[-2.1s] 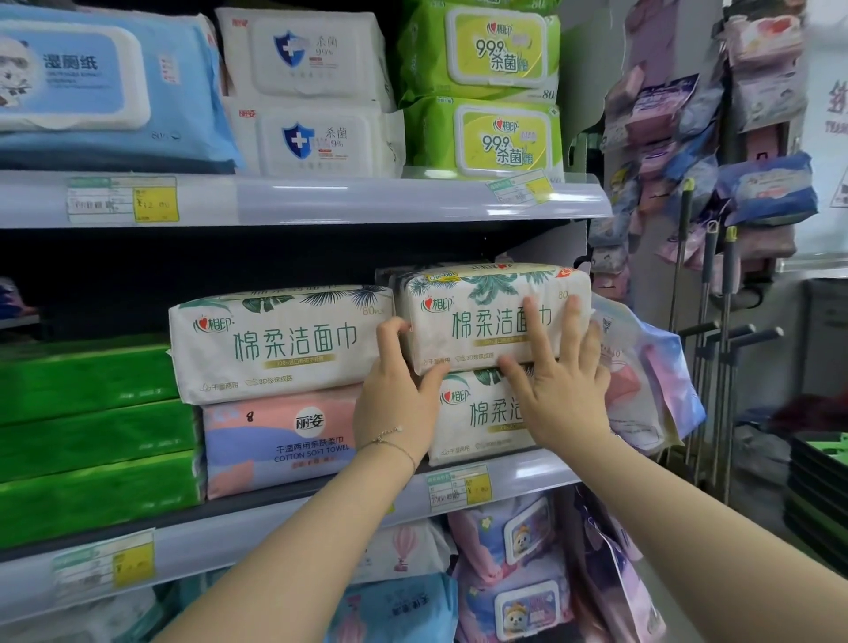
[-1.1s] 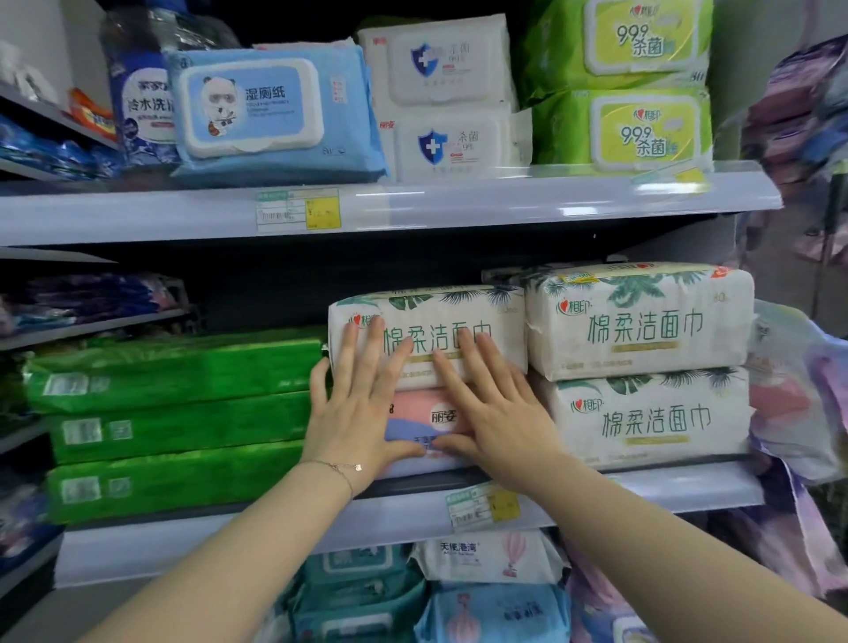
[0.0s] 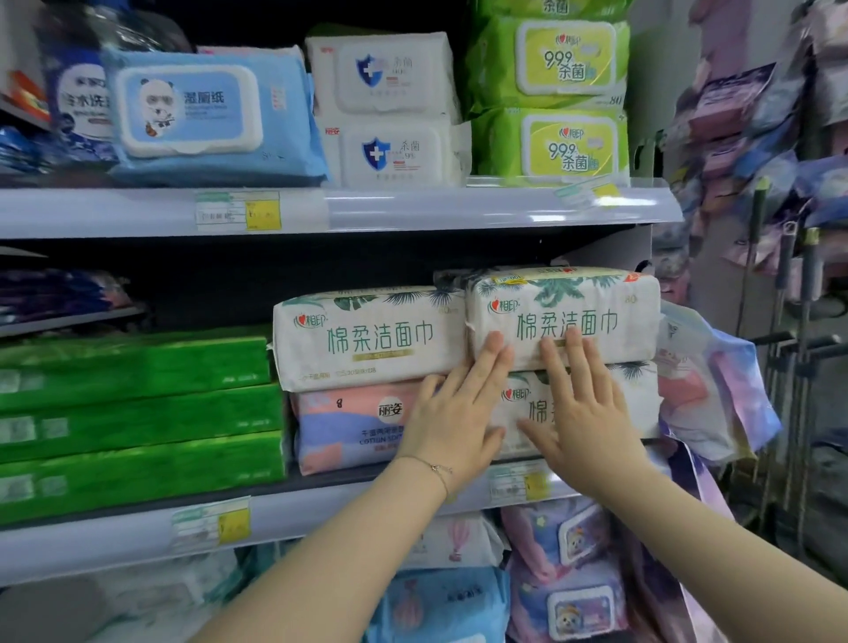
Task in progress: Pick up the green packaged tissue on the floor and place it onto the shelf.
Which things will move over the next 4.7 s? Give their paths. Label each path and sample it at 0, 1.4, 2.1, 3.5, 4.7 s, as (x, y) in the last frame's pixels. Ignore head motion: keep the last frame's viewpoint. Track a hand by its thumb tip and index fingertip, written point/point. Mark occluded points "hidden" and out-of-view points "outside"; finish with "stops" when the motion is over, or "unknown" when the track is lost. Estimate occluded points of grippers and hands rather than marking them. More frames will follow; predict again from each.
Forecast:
left hand: (502, 435)/(497, 349) (22, 399)/outside (59, 395)/outside (128, 411)/(150, 363) outside/(760, 598)
right hand: (518, 414)/(550, 341) (188, 463)/(135, 388) (181, 467)/(157, 381) (284, 440)/(267, 382) outside/(832, 624)

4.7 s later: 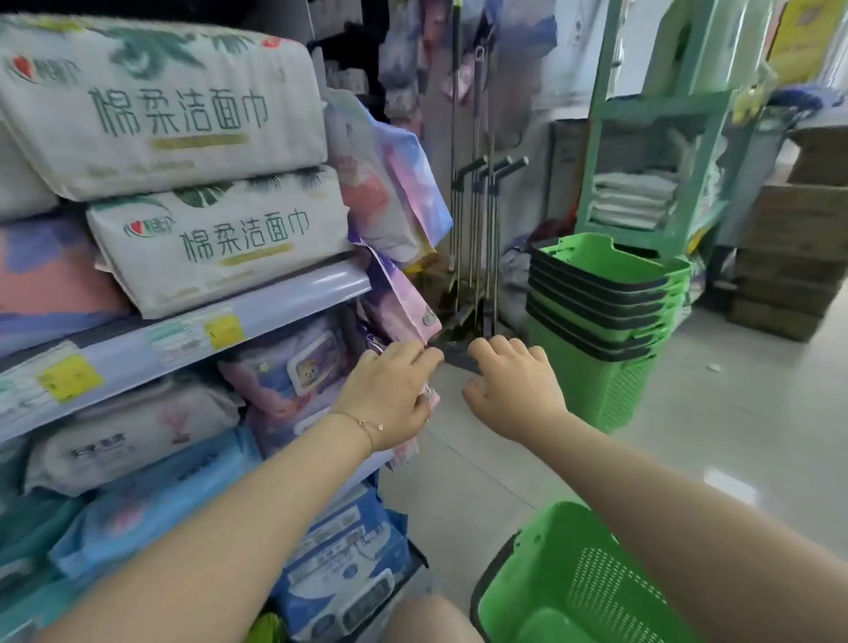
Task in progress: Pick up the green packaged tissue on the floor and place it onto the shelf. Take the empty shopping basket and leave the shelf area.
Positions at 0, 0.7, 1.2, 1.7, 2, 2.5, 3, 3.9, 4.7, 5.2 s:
green plastic shopping basket: (583, 597) (583, 597) (583, 597) (583, 597) (648, 631) (646, 638) (669, 538) outside outside outside
left hand: (423, 393)/(435, 356) (467, 465)/(475, 438) (529, 504)/(544, 485) (526, 595)/(542, 552) (513, 575)/(505, 529) (496, 573)/(496, 567) (505, 477)/(499, 483) (638, 208)/(637, 214) (815, 80)/(804, 94) outside
right hand: (469, 378)/(476, 354) (499, 446)/(507, 430) (595, 493)/(610, 477) outside outside outside outside outside outside outside

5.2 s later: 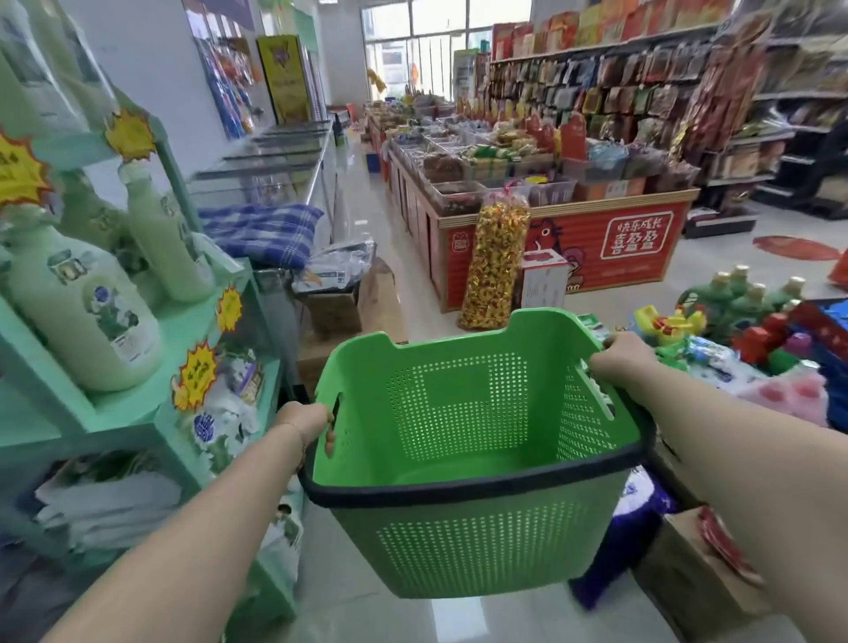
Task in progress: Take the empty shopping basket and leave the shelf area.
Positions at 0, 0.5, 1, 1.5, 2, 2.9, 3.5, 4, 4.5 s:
green plastic shopping basket: (473, 451) (483, 301) (483, 229) (454, 202) (445, 193) (399, 172) (394, 164) (382, 162) (373, 158)
left hand: (326, 421)/(330, 431) (385, 276)/(388, 283) (408, 216)/(404, 220) (397, 190)/(398, 195) (396, 186)/(393, 189) (361, 166)/(363, 168) (361, 164)/(363, 166) (351, 160)/(353, 163) (346, 159)/(348, 160)
right hand: (605, 369)/(599, 367) (574, 256)/(573, 256) (545, 192)/(544, 193) (508, 173)/(508, 174) (486, 170)/(489, 170) (429, 158)/(431, 157) (418, 149)/(420, 148) (404, 149)/(405, 149) (396, 150)/(398, 149)

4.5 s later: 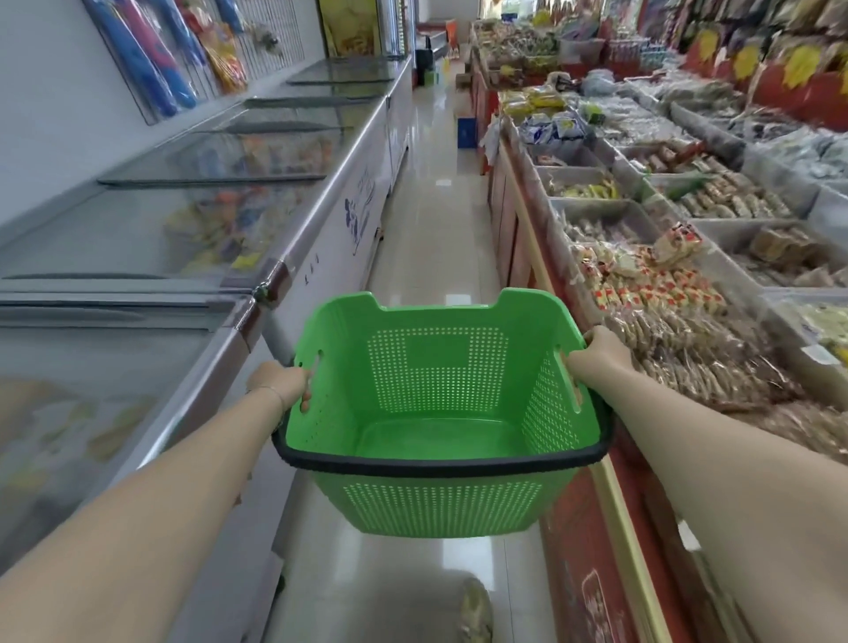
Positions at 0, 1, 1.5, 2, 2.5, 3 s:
green plastic shopping basket: (441, 411) (428, 247) (443, 237) (447, 260) (446, 293) (446, 311)
left hand: (303, 386)/(306, 402) (356, 240)/(356, 247) (381, 239)/(381, 244) (395, 263)/(395, 268) (407, 292)/(405, 297) (409, 311)/(402, 317)
right hand: (577, 363)/(584, 342) (498, 232)/(509, 225) (500, 226)/(505, 223) (493, 255)/(499, 250) (487, 291)/(493, 288) (481, 308)/(490, 305)

